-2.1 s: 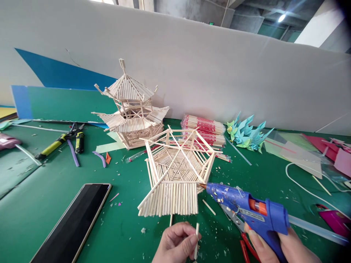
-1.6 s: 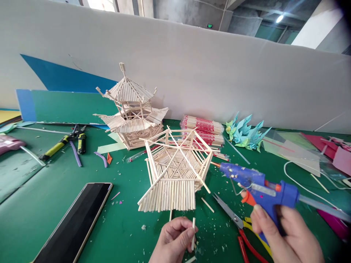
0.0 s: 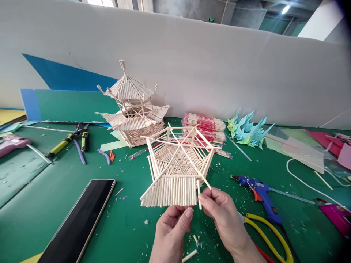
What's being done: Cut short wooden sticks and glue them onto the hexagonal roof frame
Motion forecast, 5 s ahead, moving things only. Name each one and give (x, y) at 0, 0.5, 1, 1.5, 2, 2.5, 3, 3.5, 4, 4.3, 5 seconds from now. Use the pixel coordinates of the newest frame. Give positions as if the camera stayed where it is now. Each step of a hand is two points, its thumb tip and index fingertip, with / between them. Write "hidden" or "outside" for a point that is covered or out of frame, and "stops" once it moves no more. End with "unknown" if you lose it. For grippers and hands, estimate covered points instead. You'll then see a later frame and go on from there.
left hand: (193, 209)/(193, 209) (192, 207)/(190, 206) (191, 206)/(189, 210) (192, 205)/(190, 204) (191, 206)/(189, 213) (193, 202)/(191, 213) (188, 207)/(204, 203) (198, 182)/(196, 189) (197, 183)/(194, 191) (197, 182)/(194, 190) (191, 181)/(197, 170)

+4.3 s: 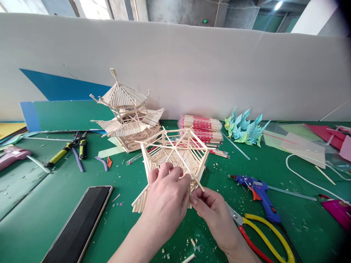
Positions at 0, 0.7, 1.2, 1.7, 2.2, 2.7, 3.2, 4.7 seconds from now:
short wooden stick: hidden hidden (207, 205) (207, 205) (207, 205) (205, 207) (199, 209) (193, 196)
left hand: (189, 185)/(187, 193) (181, 185)/(188, 173) (155, 258)/outside (171, 222)/(169, 228) (170, 221)/(171, 230) (178, 227)/(175, 245) (203, 219)/(206, 235) (198, 215)/(195, 214)
right hand: (190, 195)/(194, 206) (195, 196)/(195, 207) (228, 223)/(224, 223) (230, 231)/(229, 248) (216, 212)/(213, 209) (212, 210)/(206, 214) (198, 207)/(198, 209) (192, 192)/(195, 204)

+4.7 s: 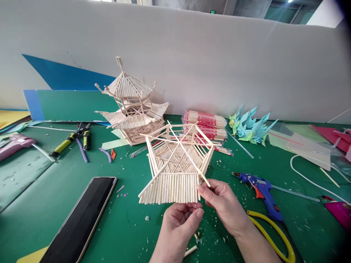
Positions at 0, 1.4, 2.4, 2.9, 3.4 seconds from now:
blue hot glue gun: (261, 187) (261, 187) (261, 187) (261, 187) (272, 186)
short wooden stick: (199, 190) (181, 206) (174, 207) stops
left hand: (204, 209)/(201, 208) (183, 210)/(182, 218) (170, 212)/(168, 214) (192, 256)/outside (191, 256)/(193, 261)
right hand: (198, 187)/(201, 198) (239, 209)/(237, 206) (264, 199)/(269, 197) (264, 200)/(269, 196) (272, 197)/(272, 195)

